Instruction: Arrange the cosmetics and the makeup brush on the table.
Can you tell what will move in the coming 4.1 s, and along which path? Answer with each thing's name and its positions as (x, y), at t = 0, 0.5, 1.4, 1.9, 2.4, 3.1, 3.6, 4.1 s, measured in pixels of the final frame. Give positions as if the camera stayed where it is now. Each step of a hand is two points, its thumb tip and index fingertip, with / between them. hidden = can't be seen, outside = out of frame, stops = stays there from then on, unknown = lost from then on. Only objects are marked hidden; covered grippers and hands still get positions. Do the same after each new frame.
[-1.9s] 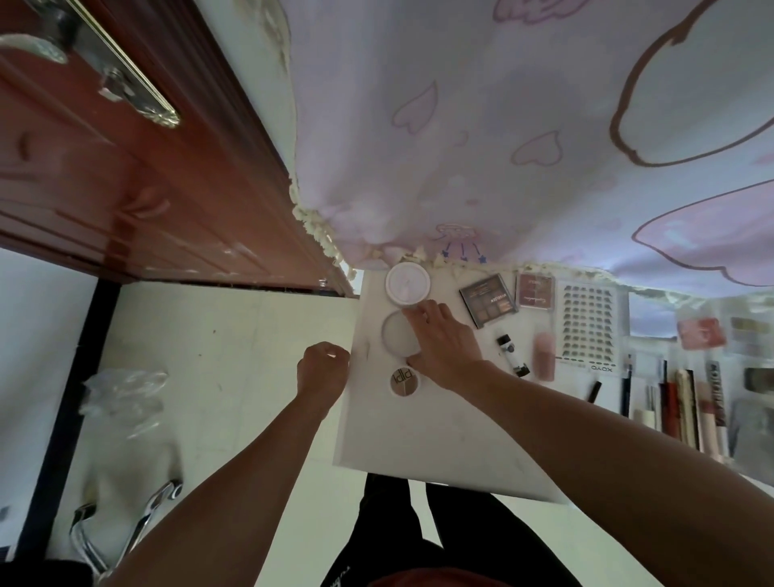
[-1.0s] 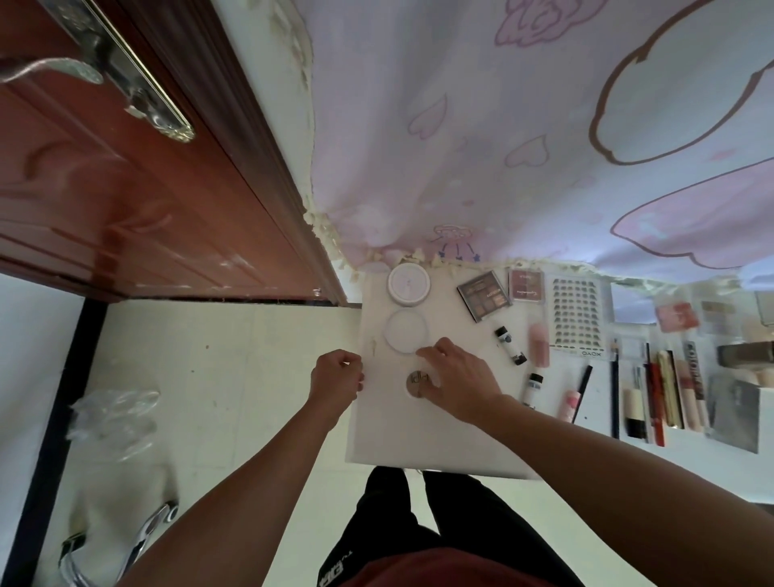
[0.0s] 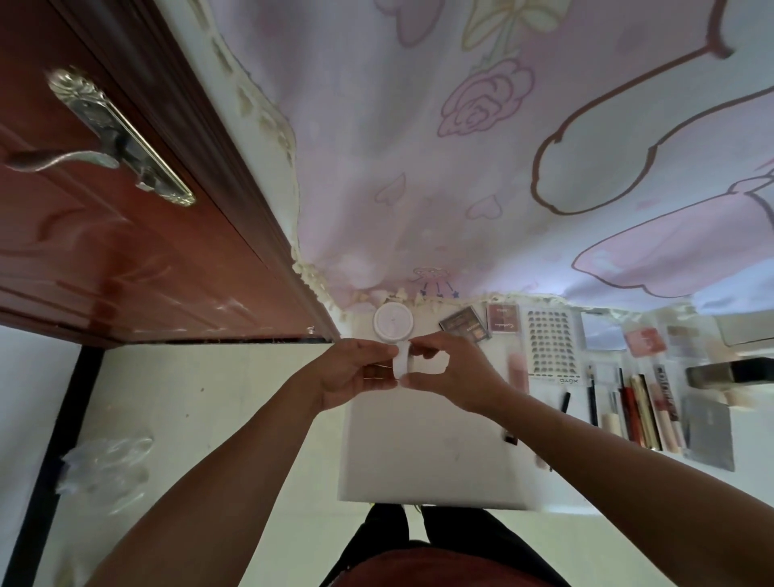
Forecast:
round concealer pot: (399, 362) (405, 344) (406, 350) (408, 350) (408, 353) (396, 354) (384, 404) (387, 410)
clear concealer lid with black lettering: (406, 362) (417, 343) (418, 349) (420, 350) (418, 352) (434, 354) (447, 395) (421, 405)
left hand: (397, 353)/(406, 358) (403, 334)/(412, 337) (402, 341)/(411, 343) (404, 341)/(414, 343) (404, 350)/(404, 349) (389, 349)/(397, 343) (384, 407)/(386, 390) (392, 432)/(382, 401)
right hand: (399, 379)/(407, 345) (406, 364)/(415, 320) (411, 367)/(419, 327) (412, 371)/(420, 321) (410, 370)/(415, 324) (423, 375)/(433, 334) (436, 416)/(442, 375) (415, 424)/(420, 387)

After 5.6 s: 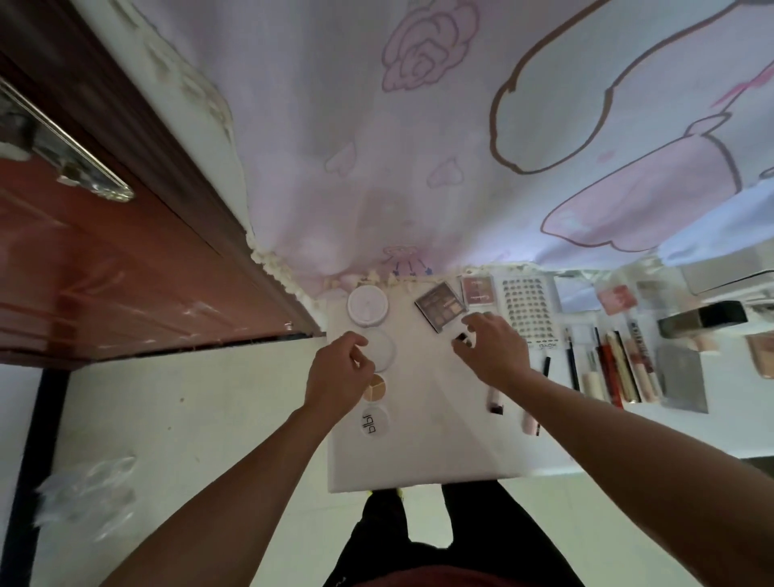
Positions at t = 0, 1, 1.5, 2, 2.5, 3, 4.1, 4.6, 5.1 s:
dark nine-pan eyeshadow palette: (439, 306) (437, 312) (440, 315) (427, 312) (428, 305) (438, 309) (430, 322) (417, 312) (420, 312)
left hand: (364, 362)/(367, 345) (409, 316)/(419, 327) (435, 311)/(443, 315) (433, 317)/(430, 297) (431, 329)/(427, 284) (429, 347)/(424, 294) (423, 355)/(417, 333) (417, 342)/(415, 330) (414, 336)/(406, 327)
right hand: (454, 339)/(463, 320) (437, 343)/(422, 276) (449, 353)/(442, 312) (447, 338)/(451, 318) (450, 334)/(441, 301) (469, 331)/(448, 296) (459, 269)/(452, 274) (430, 263)/(427, 271) (484, 270)/(481, 272)

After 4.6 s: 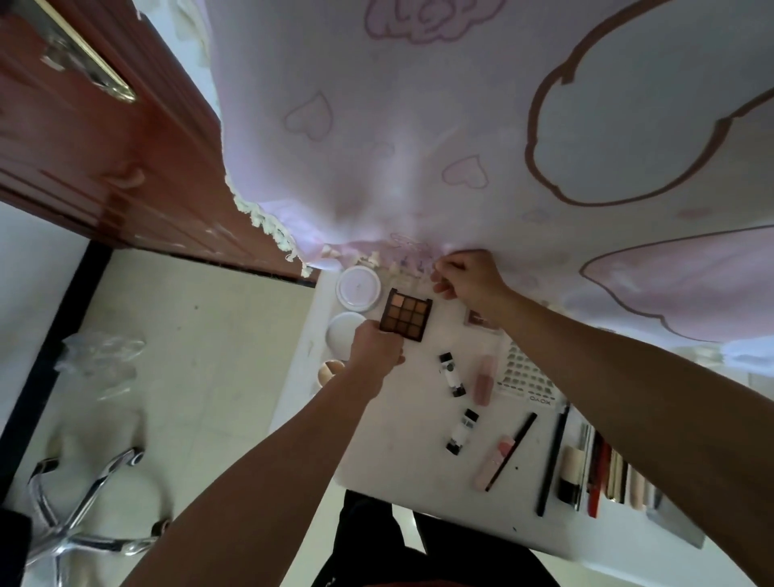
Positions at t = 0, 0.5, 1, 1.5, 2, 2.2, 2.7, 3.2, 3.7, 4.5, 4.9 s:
small pink blush palette with clear lid: (479, 318) (479, 318) (498, 312) (477, 324) (417, 409) (353, 491) (278, 504) (258, 519) (274, 487) (339, 401) (330, 409)
left hand: (393, 346)/(393, 334) (390, 340)/(389, 326) (397, 348)/(403, 338) (407, 324)/(410, 328) (411, 338)/(415, 324) (385, 370)/(409, 346) (358, 378)/(383, 341) (359, 367)/(389, 345) (367, 345)/(403, 322) (363, 330)/(386, 283) (368, 339)/(396, 288)
right hand: (441, 265)/(433, 273) (497, 294)/(493, 294) (487, 336)/(498, 295) (455, 342)/(461, 291) (420, 378)/(418, 297) (408, 389)/(402, 304) (393, 394)/(401, 316) (363, 400)/(376, 332) (375, 381)/(386, 314) (433, 321)/(419, 322) (428, 314)/(420, 315)

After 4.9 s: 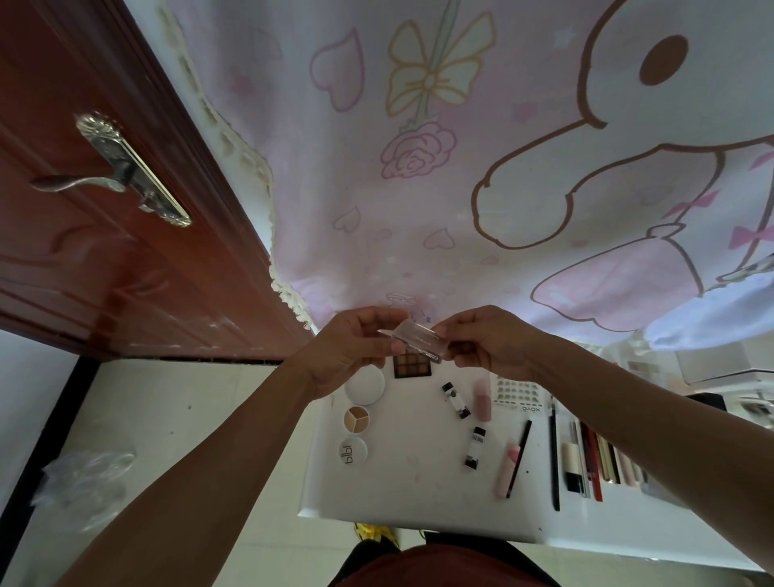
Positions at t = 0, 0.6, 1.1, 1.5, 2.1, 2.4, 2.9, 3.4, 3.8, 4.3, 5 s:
small pink blush palette with clear lid: (418, 339) (414, 343) (411, 347) (414, 352) (420, 366) (429, 386) (413, 400) (404, 391) (403, 392) (405, 405) (399, 428)
left hand: (399, 353)/(409, 320) (402, 359)/(408, 321) (401, 359)/(405, 322) (400, 361)/(409, 324) (403, 383)/(409, 343) (410, 410)/(409, 384) (407, 426)/(396, 415) (402, 417)/(393, 414) (401, 419)/(396, 416) (403, 432)/(401, 426) (400, 443)/(399, 444)
right hand: (434, 334)/(428, 338) (429, 368)/(421, 345) (418, 364)/(419, 350) (422, 365)/(420, 349) (441, 363)/(435, 356) (457, 358)/(450, 362) (422, 369)/(424, 376) (414, 360)/(414, 360) (414, 358)/(415, 356) (422, 366)/(421, 370) (422, 386)/(422, 387)

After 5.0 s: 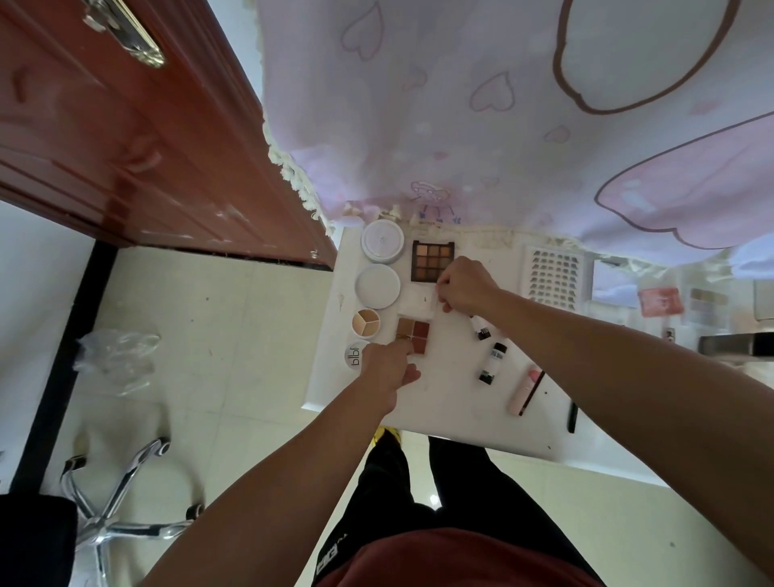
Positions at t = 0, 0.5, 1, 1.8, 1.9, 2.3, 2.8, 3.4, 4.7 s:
white makeup stick with black base: (481, 330) (481, 330) (477, 306) (463, 260) (465, 256) (461, 251) (460, 248) (460, 250) (458, 280)
makeup stick cap with black top: (474, 303) (474, 303) (461, 301) (440, 260) (438, 259) (434, 251) (433, 241) (432, 242) (428, 251)
left hand: (411, 351)/(410, 352) (409, 326)/(411, 327) (406, 307)/(410, 307) (429, 259)/(433, 268) (426, 253)/(431, 266) (423, 253)/(429, 253) (423, 240)/(430, 237) stops
right hand: (442, 295)/(442, 295) (489, 304)/(490, 302) (472, 309)/(469, 298) (474, 270)/(476, 263) (475, 271)/(476, 253) (466, 261)/(466, 250) (473, 235)/(464, 254) (466, 268)/(466, 248) (455, 298)/(453, 284)

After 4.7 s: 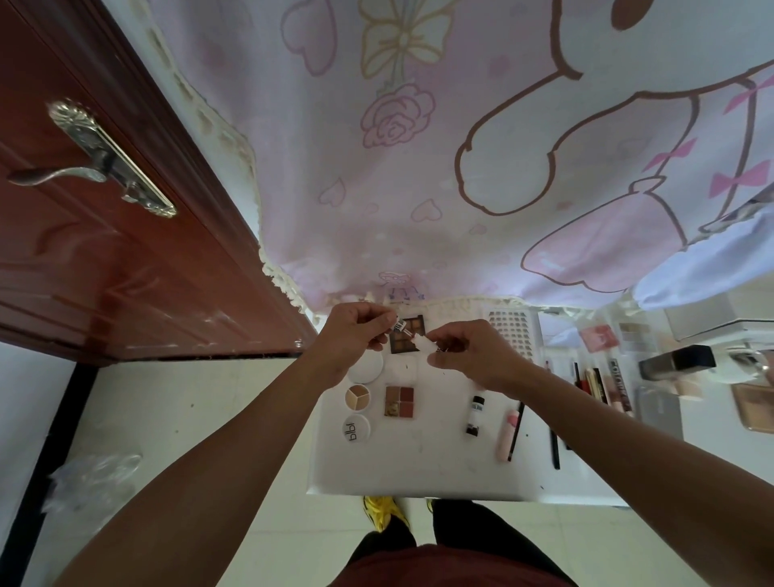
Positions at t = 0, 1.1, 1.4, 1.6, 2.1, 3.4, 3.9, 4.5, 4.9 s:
white makeup stick with black base: (427, 346) (444, 352) stops
makeup stick cap with black top: (400, 327) (443, 326) (438, 326) stops
white makeup stick with two black ends: (474, 415) (474, 415) (474, 415) (474, 415) (474, 415) (441, 369) (425, 345) (458, 368) (462, 383)
left hand: (392, 317)/(396, 316) (442, 320)/(442, 321) (439, 321)/(438, 321) (435, 320)/(437, 316) (417, 316)/(421, 316) (424, 390)/(423, 377) (403, 352)/(410, 353) (440, 376)/(444, 368) (447, 398)/(447, 388)
right hand: (428, 361)/(424, 349) (439, 357)/(455, 359) (433, 360)/(450, 362) (431, 360)/(445, 361) (471, 348)/(471, 348) (452, 365)/(449, 368) (444, 350)/(444, 342) (470, 353)/(470, 366) (472, 368)/(475, 382)

